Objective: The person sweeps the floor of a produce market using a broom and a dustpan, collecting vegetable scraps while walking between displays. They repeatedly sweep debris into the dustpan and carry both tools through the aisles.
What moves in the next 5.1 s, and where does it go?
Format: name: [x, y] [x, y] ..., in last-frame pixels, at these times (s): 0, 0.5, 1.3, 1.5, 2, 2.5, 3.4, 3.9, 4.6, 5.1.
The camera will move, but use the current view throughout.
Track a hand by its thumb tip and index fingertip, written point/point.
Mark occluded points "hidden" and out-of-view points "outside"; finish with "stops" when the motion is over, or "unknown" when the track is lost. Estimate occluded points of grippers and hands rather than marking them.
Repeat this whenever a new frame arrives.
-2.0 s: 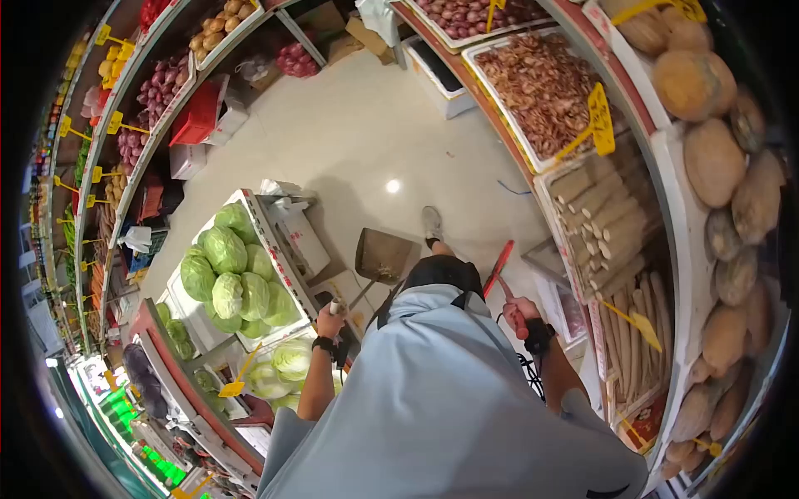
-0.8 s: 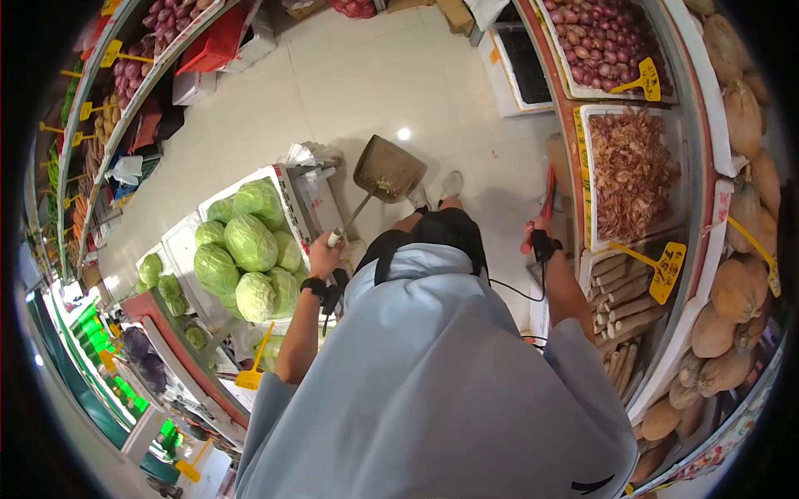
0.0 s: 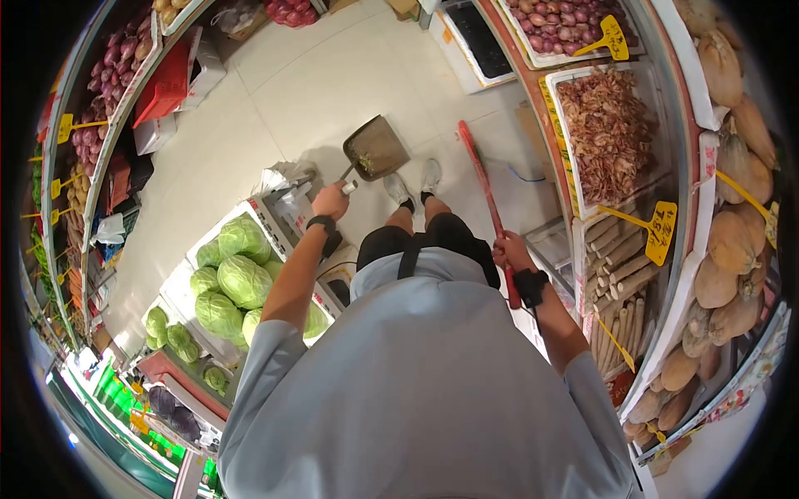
long-handled dustpan: [375, 150] [381, 133] [375, 132] [374, 135] [348, 160] [314, 141] [271, 45] [251, 41] [222, 44] [224, 45]
red broom: [488, 200] [499, 197] [436, 196] [459, 199] [492, 188] [449, 137] [374, 14] outside [299, 23] [215, 31]
left hand: [345, 195]/[346, 186] [386, 173]/[383, 163] [400, 170]/[403, 161] [383, 176]/[385, 167] [332, 204]/[326, 201] [294, 205]/[289, 205] [217, 123]/[214, 135] [201, 107]/[198, 117] [212, 81]/[210, 83] [229, 60]/[231, 61]
right hand: [494, 243]/[498, 235] [497, 225]/[501, 224] [461, 247]/[461, 241] [481, 252]/[482, 245] [502, 218]/[503, 221] [467, 148]/[465, 149] [339, 29]/[340, 31] outside [292, 42]/[291, 44] [211, 43]/[221, 42]

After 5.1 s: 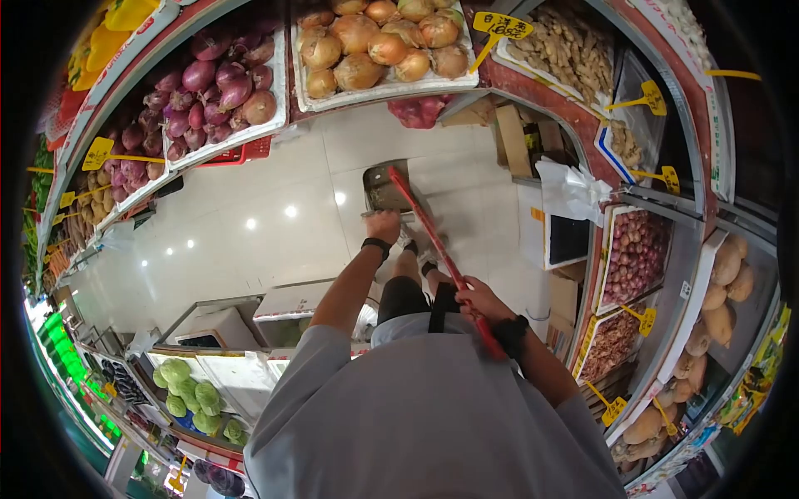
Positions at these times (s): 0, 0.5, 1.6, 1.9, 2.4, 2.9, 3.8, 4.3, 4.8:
long-handled dustpan: [385, 187] [375, 194] [339, 211] [338, 218] [314, 254] [285, 270] [215, 300] [202, 309] [211, 307]
red broom: [443, 252] [485, 259] [410, 273] [444, 260] [460, 241] [427, 202] [285, 222] [325, 226] [338, 224]
left hand: [393, 222]/[392, 219] [360, 238]/[359, 236] [348, 244]/[347, 243] [333, 259]/[332, 256] [314, 296]/[310, 299] [305, 340]/[306, 342] [242, 351]/[246, 355] [231, 353]/[237, 358] [233, 352]/[238, 358]
right hand: [458, 298]/[455, 284] [499, 299]/[501, 291] [439, 316]/[435, 298] [477, 302]/[472, 285] [483, 262]/[485, 261] [437, 208]/[428, 203] [309, 242]/[315, 223] [385, 256]/[378, 240] [416, 267]/[396, 239]

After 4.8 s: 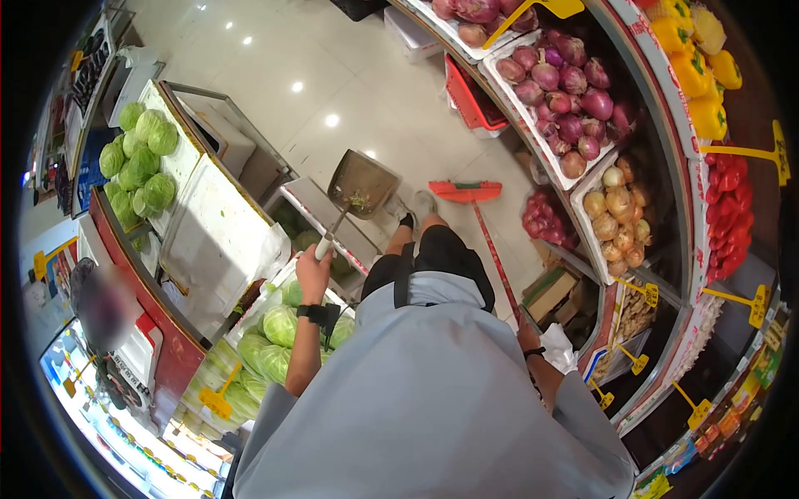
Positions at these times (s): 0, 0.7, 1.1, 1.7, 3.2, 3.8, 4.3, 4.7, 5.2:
long-handled dustpan: [362, 186] [390, 178] [404, 155] [401, 130] [428, 159] [426, 153] [431, 154] [427, 155] [422, 145]
red broom: [496, 258] [495, 254] [500, 251] [521, 243] [560, 258] [542, 299] [532, 293] [519, 276] [508, 268]
left hand: [332, 248]/[322, 255] [345, 236]/[335, 240] [356, 211]/[345, 214] [354, 193]/[347, 197] [373, 196]/[362, 195] [383, 188]/[373, 183] [393, 185]/[388, 179] [403, 178]/[402, 174] [407, 169]/[408, 168]
right hand: [517, 336]/[523, 313] [515, 342]/[521, 317] [518, 330]/[523, 312] [554, 318]/[555, 294] [592, 320]/[592, 299] [557, 376]/[555, 367] [539, 330]/[539, 322] [525, 300]/[523, 296] [517, 305]/[514, 300]

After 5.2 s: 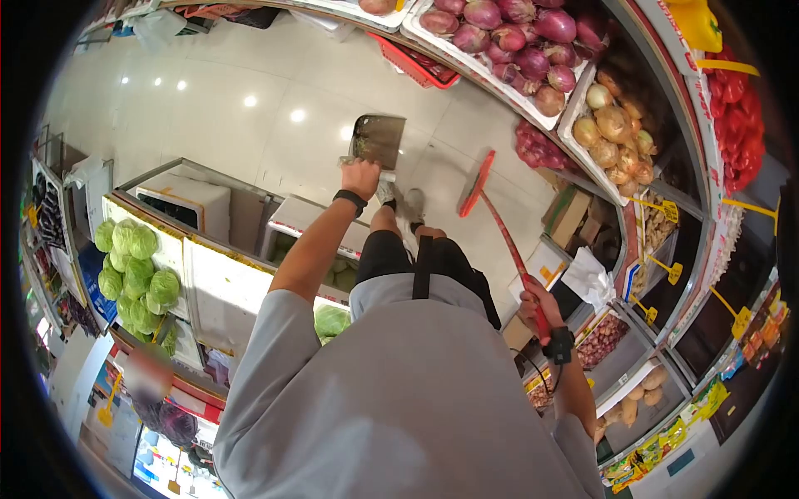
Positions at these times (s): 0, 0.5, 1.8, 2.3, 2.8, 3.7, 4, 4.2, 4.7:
long-handled dustpan: [377, 141] [379, 136] [344, 156] [330, 169] [315, 179] [333, 177] [348, 165] [355, 154] [375, 142]
red broom: [509, 245] [440, 226] [492, 230] [483, 235] [478, 230] [514, 212] [526, 213] [539, 218] [555, 239]
left hand: [371, 174]/[373, 172] [386, 173]/[387, 168] [327, 207]/[322, 201] [315, 229]/[310, 225] [309, 238]/[303, 234] [308, 246]/[303, 232] [314, 234]/[309, 223] [320, 223]/[315, 215] [330, 206]/[326, 197]
right hand: [528, 282]/[525, 275] [445, 268]/[445, 249] [526, 325]/[529, 308] [527, 336]/[524, 332] [525, 318]/[529, 304] [582, 277]/[577, 270] [588, 277]/[585, 266] [599, 288]/[597, 275] [606, 316]/[608, 305]

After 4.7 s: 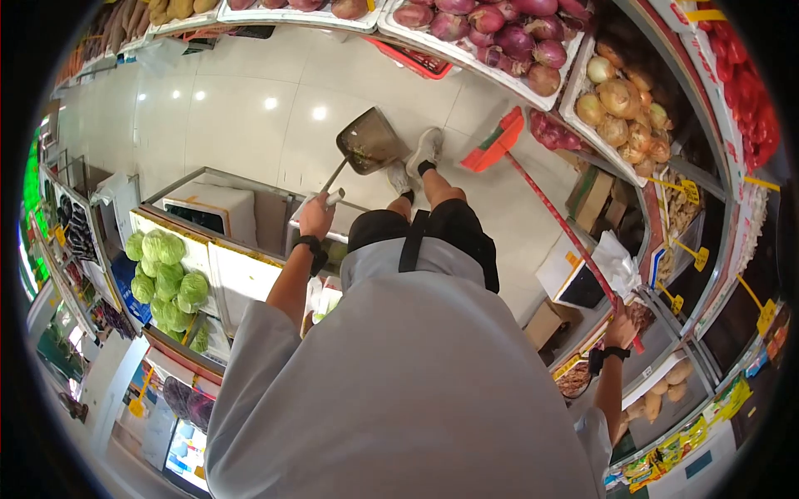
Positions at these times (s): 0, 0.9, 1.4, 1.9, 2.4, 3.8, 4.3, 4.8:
long-handled dustpan: [370, 141] [370, 153] [380, 135] [380, 131] [376, 133] [358, 133] [347, 136] [329, 147]
red broom: [564, 226] [523, 258] [494, 254] [451, 224] [455, 224] [427, 219] [471, 212] [515, 217]
left hand: [332, 205]/[328, 198] [344, 192]/[343, 183] [368, 172]/[371, 168] [399, 171]/[401, 167] [381, 178]/[383, 176] [362, 171]/[366, 166] [335, 183]/[335, 177] [327, 191]/[324, 183]
right hand: [619, 308]/[621, 296] [541, 316]/[539, 310] [516, 307]/[512, 302] [473, 267]/[472, 266] [501, 295]/[501, 273] [476, 292]/[477, 266] [525, 304]/[523, 273] [571, 291]/[568, 267]

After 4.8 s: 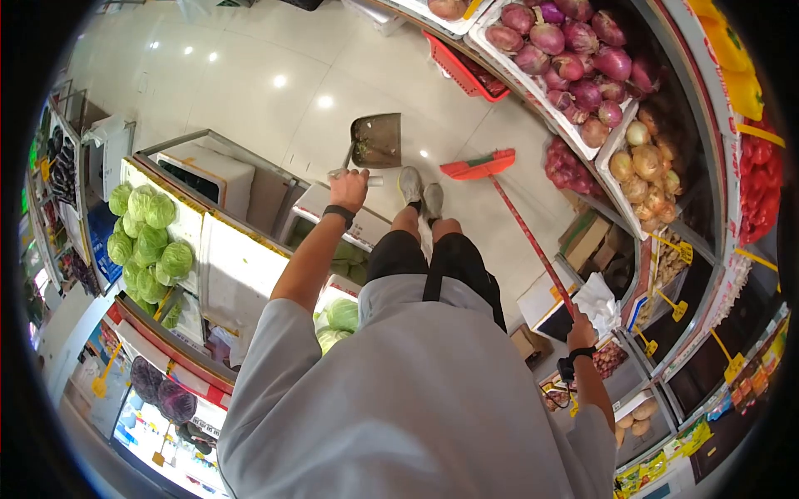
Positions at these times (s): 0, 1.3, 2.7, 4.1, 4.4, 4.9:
long-handled dustpan: [376, 141] [392, 140] [420, 136] [402, 138] [400, 130] [386, 130]
red broom: [537, 249] [565, 282] [509, 253] [532, 253] stops
left hand: [362, 186]/[361, 178] [370, 183]/[369, 178] [412, 167]/[414, 165] [367, 179]/[368, 170] [335, 200]/[332, 194] [345, 203]/[341, 197]
right hand: [576, 324]/[577, 303] [599, 382]/[605, 359] [508, 301]/[503, 294] [543, 330]/[542, 317] [546, 322]/[542, 311] [549, 352]/[551, 338]

